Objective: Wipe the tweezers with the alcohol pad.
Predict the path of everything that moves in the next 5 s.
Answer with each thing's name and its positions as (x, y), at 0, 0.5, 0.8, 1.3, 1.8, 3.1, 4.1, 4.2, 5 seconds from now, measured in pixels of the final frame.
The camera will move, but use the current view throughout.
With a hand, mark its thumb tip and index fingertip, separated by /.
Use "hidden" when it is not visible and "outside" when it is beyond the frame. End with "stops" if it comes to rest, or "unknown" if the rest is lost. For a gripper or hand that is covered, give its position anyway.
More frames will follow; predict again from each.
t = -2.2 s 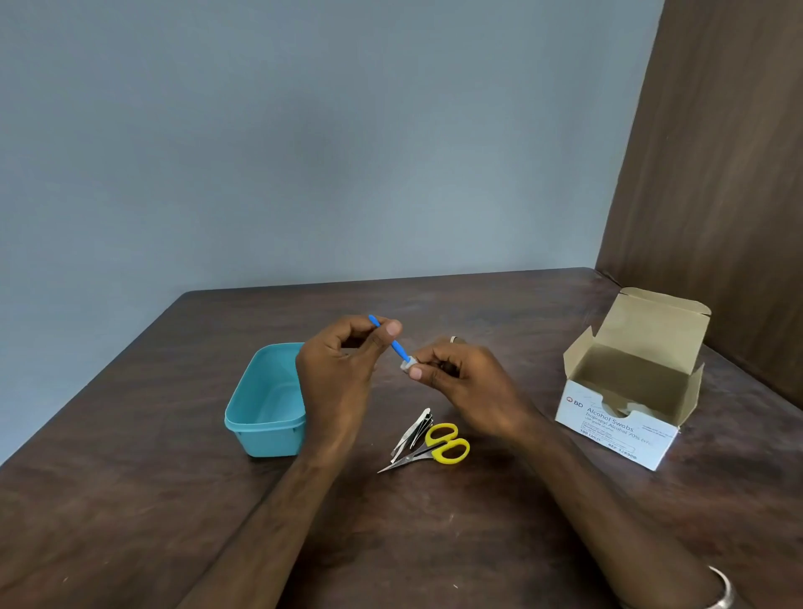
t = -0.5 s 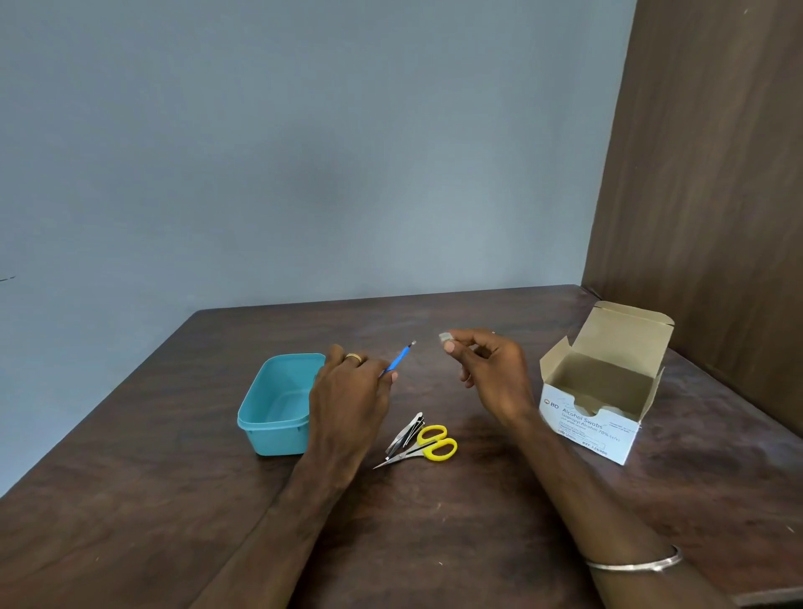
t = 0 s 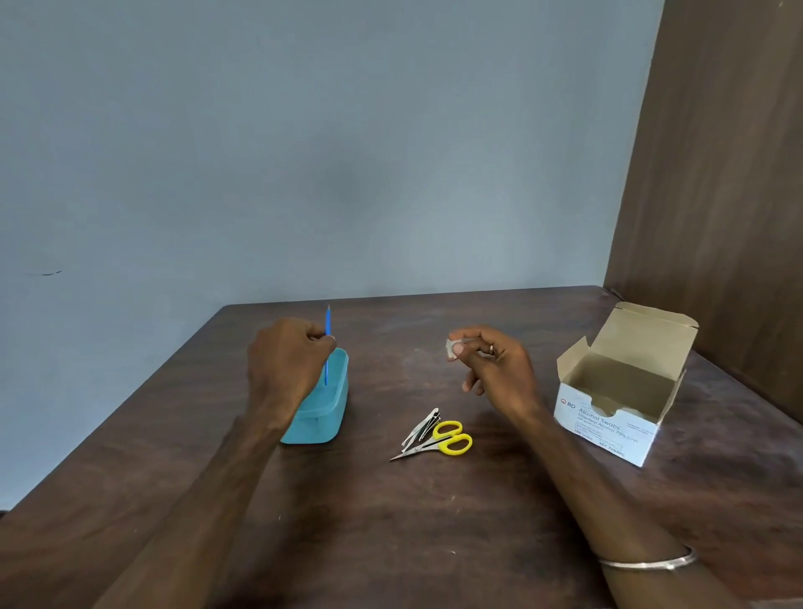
white alcohol pad: (452, 349) (455, 346) (458, 353) (453, 355) (455, 356) (437, 365) (458, 335) (461, 335) (446, 354)
silver metal tweezers: (419, 427) (419, 427) (419, 427) (419, 427) (419, 427) (429, 341) (430, 353) stops
left hand: (325, 337)/(323, 351) (330, 390)/(320, 393) (323, 384)/(318, 385) (360, 345)/(349, 353) (425, 438)/(394, 432) (429, 344)/(433, 348) (423, 357)/(426, 347) stops
right hand: (458, 344)/(453, 338) (452, 351)/(465, 355) (457, 351)/(466, 341) (449, 356)/(452, 351) (450, 359)/(449, 358) (434, 369)/(430, 363) (465, 336)/(464, 324) (469, 335)/(467, 323) (453, 352)/(442, 334)

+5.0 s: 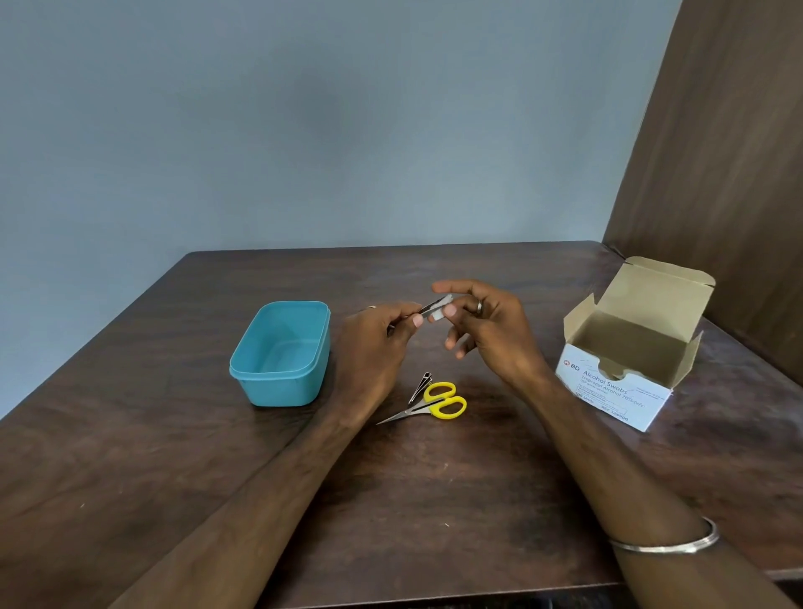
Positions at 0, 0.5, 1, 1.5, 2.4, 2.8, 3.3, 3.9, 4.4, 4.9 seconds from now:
white alcohol pad: (440, 310) (451, 301) (435, 316) (441, 312) (443, 308) (435, 314) (441, 310) (440, 311) (456, 297) (436, 313)
left hand: (418, 314)/(421, 305) (417, 315)/(420, 301) (416, 315)/(421, 305) (419, 315)/(424, 310) (419, 326)/(427, 327) (419, 324)/(428, 320) stops
right hand: (449, 308)/(437, 288) (459, 296)/(449, 289) (443, 309)/(434, 302) (439, 312)/(440, 296) (438, 311)/(467, 273) (430, 317)/(459, 272) (434, 314)/(464, 268) (434, 315)/(462, 267) (448, 299)/(481, 260) (429, 318)/(452, 270)

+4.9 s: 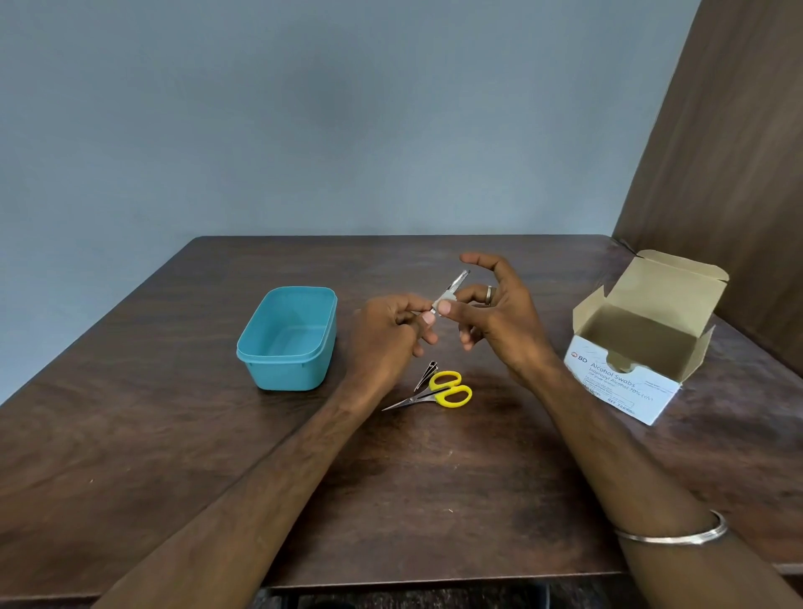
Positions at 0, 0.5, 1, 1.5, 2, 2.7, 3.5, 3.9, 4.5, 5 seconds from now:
white alcohol pad: (444, 301) (441, 298) (440, 301) (442, 299) (433, 300) (441, 299) (451, 298) (468, 280) (469, 277) (442, 281)
right hand: (437, 306)/(461, 259) (442, 307)/(456, 258) (446, 305)/(451, 263) (442, 310)/(447, 264) (439, 313)/(449, 260) (439, 316)/(439, 264) (440, 307)/(452, 307) (459, 288)/(463, 287) (461, 284)/(463, 284) (456, 286)/(450, 289)

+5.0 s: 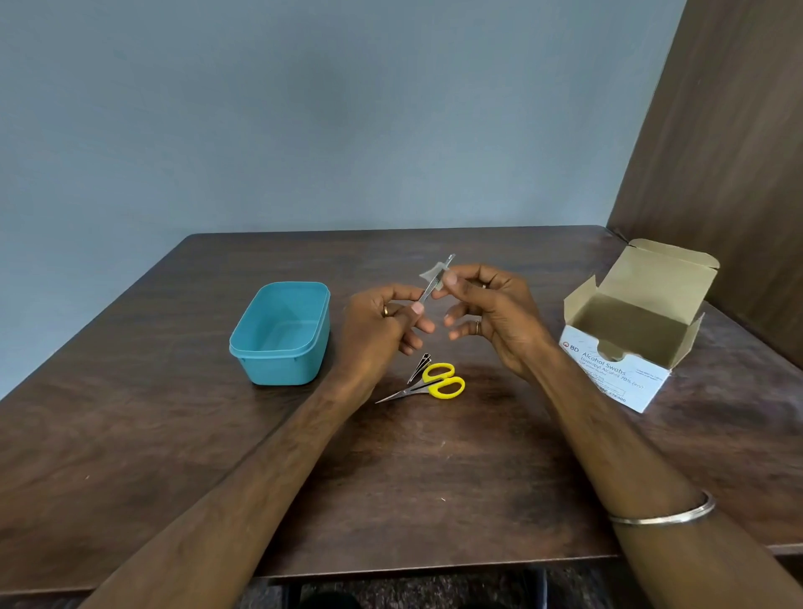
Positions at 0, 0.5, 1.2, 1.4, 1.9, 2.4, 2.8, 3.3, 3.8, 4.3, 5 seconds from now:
white alcohol pad: (433, 274) (458, 268) (436, 291) (436, 292) (443, 284) (463, 269) (444, 279) (447, 274) (448, 281) (440, 289) (431, 310)
silver metal tweezers: (432, 286) (424, 282) (433, 289) (435, 290) (437, 296) (444, 299) (435, 310) (428, 307) (433, 317) (430, 320) (426, 312)
left hand: (417, 304)/(423, 295) (413, 303)/(419, 293) (420, 312)/(432, 295) (422, 313)/(434, 294) (418, 318)/(434, 300) (423, 327)/(442, 310) (441, 319)/(434, 291) (424, 313)/(436, 300) (426, 320)/(443, 309) (420, 323)/(442, 306) (415, 304)/(436, 299)
right hand: (447, 278)/(441, 281) (459, 279)/(467, 276) (435, 300)/(446, 293) (434, 301)/(447, 295) (442, 293)/(457, 290) (461, 278)/(474, 277) (446, 288)/(456, 283) (450, 277)/(450, 277) (442, 285)/(454, 291) (435, 294)/(449, 298) (427, 315)/(434, 311)

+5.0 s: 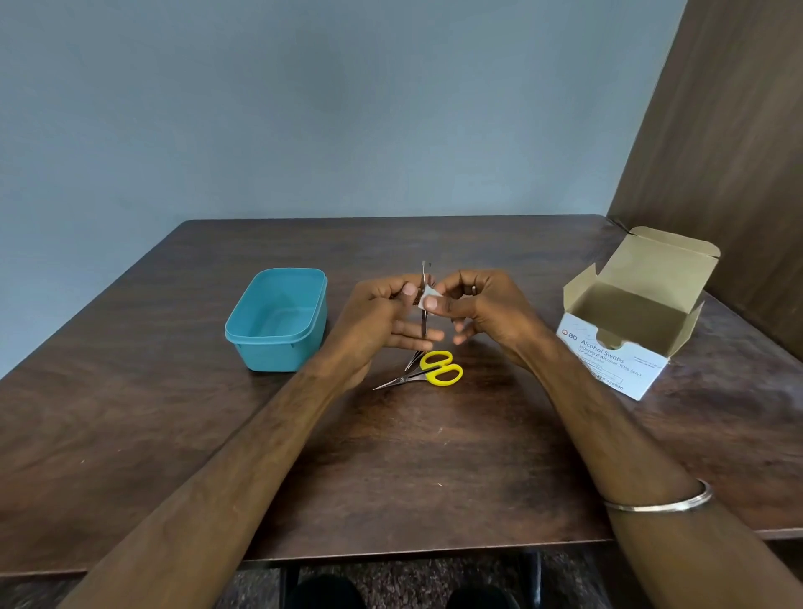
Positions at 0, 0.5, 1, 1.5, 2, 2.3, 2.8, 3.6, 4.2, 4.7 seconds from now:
white alcohol pad: (429, 298) (423, 300) (410, 306) (411, 303) (414, 306) (413, 303) (417, 308) (463, 252) (436, 265) (442, 262)
silver metal tweezers: (424, 299) (398, 292) (406, 295) (404, 288) (406, 289) (407, 288) (412, 289) (422, 267) (430, 284) (436, 284)
left hand: (413, 291)/(434, 286) (394, 271)/(400, 275) (397, 271)/(406, 279) (393, 267)/(405, 272) (394, 268)/(406, 275) (400, 266)/(410, 272) (409, 262)/(407, 269) (411, 266)/(412, 275) (433, 294)/(443, 271) (427, 291)/(440, 286)
right hand: (425, 302)/(432, 298) (423, 304)/(428, 301) (421, 310)/(412, 304) (440, 319)/(416, 298) (423, 312)/(415, 297) (421, 306)/(416, 301) (416, 306)/(414, 304) (462, 256)/(455, 264) (438, 268)/(434, 278) (441, 267)/(434, 277)

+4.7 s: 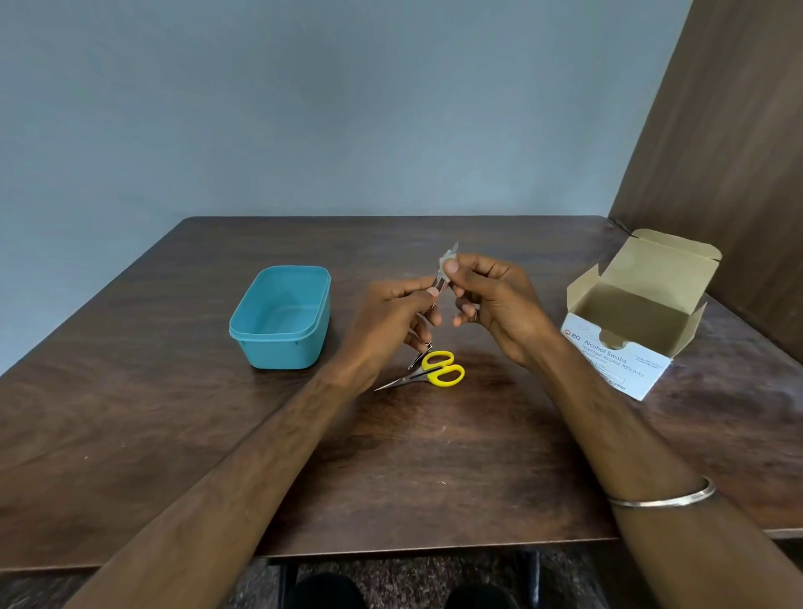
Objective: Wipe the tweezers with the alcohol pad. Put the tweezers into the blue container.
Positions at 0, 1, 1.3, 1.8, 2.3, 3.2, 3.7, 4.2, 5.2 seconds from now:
white alcohol pad: (447, 261) (450, 261) (455, 256) (465, 253) (451, 266) (441, 280) (438, 284) (438, 284) (422, 303)
silver metal tweezers: (440, 283) (437, 286) (442, 285) (442, 298) (414, 279) hidden hidden hidden (307, 322)
small dark metal tool: (419, 357) (419, 357) (419, 357) (419, 357) (419, 357) (419, 357) (419, 357) (419, 357) (408, 311)
left hand: (431, 290)/(444, 285) (444, 291)/(440, 285) (441, 287)/(444, 290) (440, 307)/(440, 298) (417, 285)/(416, 282) (307, 304)/(294, 308) (301, 309)/(292, 307) (400, 292)/(386, 293) (406, 301)/(403, 313)
right hand: (446, 266)/(438, 276) (451, 260)/(445, 269) (456, 257)/(448, 262) (463, 255)/(459, 258) (457, 263)/(457, 251) (440, 286)/(444, 255) (439, 289)/(440, 267) (439, 290)/(442, 275) (425, 304)/(423, 303)

